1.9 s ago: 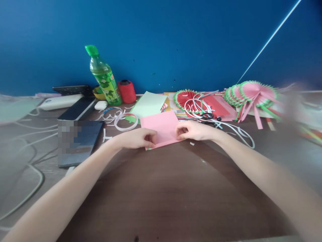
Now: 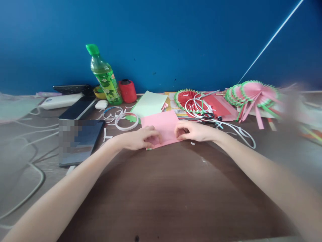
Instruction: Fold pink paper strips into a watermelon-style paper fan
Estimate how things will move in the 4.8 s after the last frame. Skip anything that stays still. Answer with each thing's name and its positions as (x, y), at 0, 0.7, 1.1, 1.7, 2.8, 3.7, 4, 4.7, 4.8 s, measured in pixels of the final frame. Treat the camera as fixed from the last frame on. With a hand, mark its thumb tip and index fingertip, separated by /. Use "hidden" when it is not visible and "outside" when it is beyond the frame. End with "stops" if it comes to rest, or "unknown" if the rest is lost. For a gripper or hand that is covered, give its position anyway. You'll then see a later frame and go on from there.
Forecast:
pink paper sheet with green borders: (163, 129) (163, 129) (163, 129) (163, 130) (164, 129) (167, 137) (170, 146) (167, 151) (167, 151)
left hand: (154, 146)/(159, 144) (152, 145)/(166, 146) (148, 145)/(160, 151) (154, 146)/(163, 147) (154, 145)/(159, 146) (148, 114)/(150, 116) (150, 125)/(152, 126) (149, 130)/(151, 132) (148, 131)/(151, 132)
right hand: (177, 139)/(178, 139) (178, 139)/(172, 144) (179, 139)/(171, 145) (179, 140)/(172, 142) (181, 135)/(179, 139) (180, 117)/(176, 117) (179, 123)/(175, 125) (178, 129)/(177, 131) (179, 129)/(176, 131)

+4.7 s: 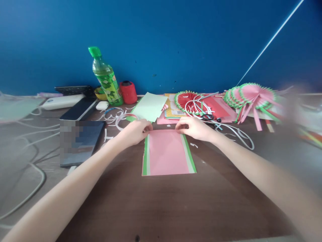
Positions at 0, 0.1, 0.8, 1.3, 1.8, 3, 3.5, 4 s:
left hand: (149, 131)/(151, 133) (148, 132)/(151, 133) (147, 132)/(151, 133) (144, 132)/(150, 133) (143, 133)/(149, 134) (152, 134)/(157, 136) (153, 135)/(156, 138) (152, 140)/(160, 135)
right hand: (177, 130)/(176, 132) (179, 130)/(176, 132) (182, 131)/(177, 134) (184, 131)/(178, 135) (184, 132)/(180, 136) (183, 133)/(171, 135) (182, 133)/(173, 137) (181, 138)/(169, 134)

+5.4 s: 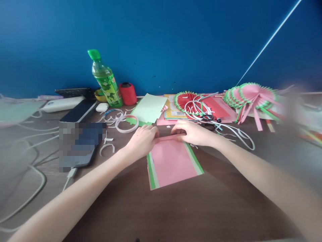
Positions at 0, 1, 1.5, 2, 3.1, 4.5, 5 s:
pink paper sheet with green borders: (172, 159) (168, 123) (168, 130) (168, 132) (168, 132) (167, 130) (166, 130)
left hand: (157, 138)/(156, 139) (157, 117)/(162, 116) (157, 140)/(159, 140) (157, 142)/(157, 144) (156, 144)/(158, 144) (153, 141)/(168, 145) (159, 150)/(157, 144)
right hand: (176, 137)/(173, 136) (185, 120)/(175, 118) (177, 135)/(172, 137) (179, 145)/(182, 145) (179, 146)/(181, 144) (177, 145)/(171, 150) (178, 140)/(171, 144)

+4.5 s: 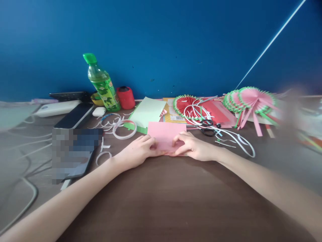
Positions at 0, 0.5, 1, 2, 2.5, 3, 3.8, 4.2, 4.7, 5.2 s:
pink paper sheet with green borders: (167, 138) (166, 138) (165, 134) (164, 153) (166, 155) stops
left hand: (153, 150)/(168, 153) (159, 160)/(157, 153) (152, 138)/(154, 141) (144, 137)/(148, 138) (142, 138)/(148, 138) (141, 138)/(148, 138) (145, 139)/(151, 141) (147, 140)/(152, 140) (150, 143)/(154, 143) (147, 146)/(160, 141)
right hand: (178, 154)/(171, 158) (178, 149)/(171, 153) (177, 140)/(171, 139) (175, 137)/(173, 138) (179, 136)/(173, 138) (182, 137)/(175, 138) (182, 137)/(176, 141) (180, 137)/(170, 139) (177, 139)/(168, 139) (182, 145)/(165, 138)

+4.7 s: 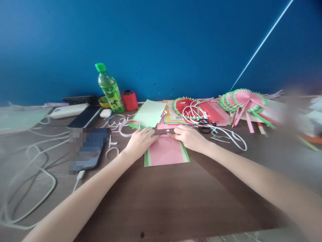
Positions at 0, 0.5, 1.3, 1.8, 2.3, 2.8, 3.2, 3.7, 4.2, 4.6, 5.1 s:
pink paper sheet with green borders: (166, 151) (166, 150) (165, 152) (168, 152) (164, 140) (164, 134) (161, 136) stops
left hand: (152, 139)/(155, 139) (150, 141)/(161, 137) (153, 136)/(153, 138) (156, 137)/(158, 132) (153, 134)/(158, 132) (155, 140)/(156, 140) (153, 145)/(154, 147) (154, 143)/(156, 143) (153, 144)/(156, 145) stops
right hand: (175, 135)/(168, 135) (180, 141)/(165, 135) (169, 137)/(169, 138) (172, 133)/(167, 133) (178, 130)/(169, 129) (172, 139)/(170, 139) (172, 140)/(172, 142) (175, 145)/(173, 145) (175, 144)/(171, 143) (176, 146)/(177, 147) (176, 142)/(177, 144)

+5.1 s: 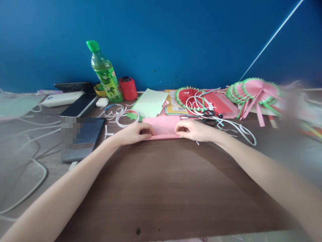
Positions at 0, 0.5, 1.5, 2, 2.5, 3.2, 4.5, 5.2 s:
pink paper sheet with green borders: (164, 128) (163, 128) (163, 128) (163, 127) (163, 127) (163, 127) (171, 128) (171, 139)
left hand: (151, 136)/(154, 137) (151, 137)/(154, 137) (149, 137)/(156, 136) (145, 138)/(161, 138) (147, 138)/(160, 142) (144, 138)/(159, 139) (155, 112)/(153, 116) (153, 128)/(156, 125)
right hand: (178, 134)/(178, 136) (176, 132)/(178, 135) (177, 133)/(178, 135) (178, 133)/(167, 136) (182, 133)/(166, 141) (177, 133)/(169, 135) (185, 110)/(180, 115) (181, 126)/(179, 127)

